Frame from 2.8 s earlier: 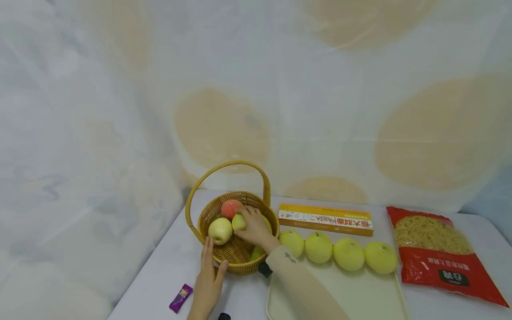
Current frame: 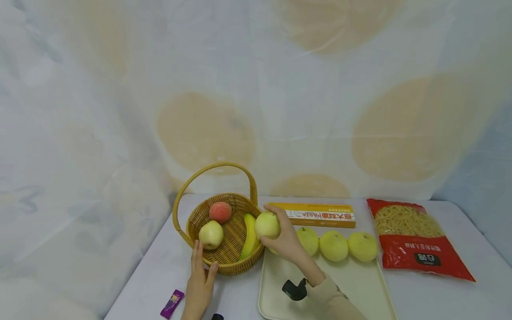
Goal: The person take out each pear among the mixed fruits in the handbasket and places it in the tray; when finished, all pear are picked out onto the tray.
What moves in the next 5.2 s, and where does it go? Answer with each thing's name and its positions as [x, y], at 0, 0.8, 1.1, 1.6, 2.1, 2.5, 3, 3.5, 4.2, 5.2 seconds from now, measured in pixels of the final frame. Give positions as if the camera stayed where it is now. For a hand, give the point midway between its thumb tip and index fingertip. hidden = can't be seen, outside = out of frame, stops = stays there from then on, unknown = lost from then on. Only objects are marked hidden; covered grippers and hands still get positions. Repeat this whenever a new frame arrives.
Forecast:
yellow-green pear: [268, 226] [271, 259] [273, 264] stops
right hand: [263, 221] [264, 257] [266, 266] [268, 268] [265, 252] [250, 246] [237, 235] [221, 230] [209, 231] [206, 246]

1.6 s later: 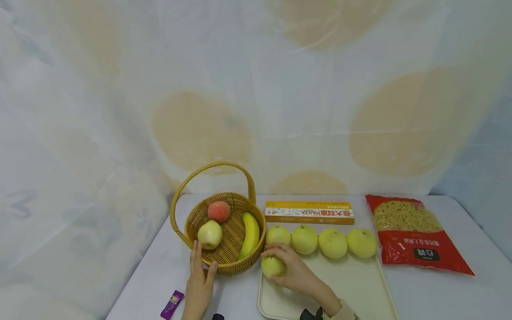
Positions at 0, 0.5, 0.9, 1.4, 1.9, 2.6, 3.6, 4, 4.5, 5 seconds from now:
pale yellow pear: [210, 235] [210, 235] [210, 235] [210, 235] [210, 235] [211, 234] [211, 244] [211, 238] [214, 231] [237, 229]
right hand: [268, 267] [264, 251] [249, 245] [236, 235] [219, 230] [208, 231] [205, 247] [207, 241] [211, 232] [234, 229]

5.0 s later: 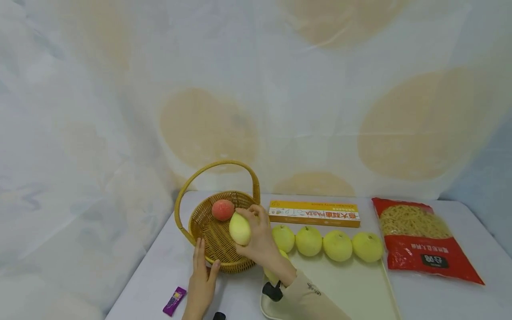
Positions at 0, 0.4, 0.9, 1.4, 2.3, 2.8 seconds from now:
pale yellow pear: [241, 228] [272, 231] [303, 245] [303, 260] [301, 269] [301, 267]
right hand: [238, 228] [269, 229] [300, 243] [302, 259] [298, 271] [298, 271]

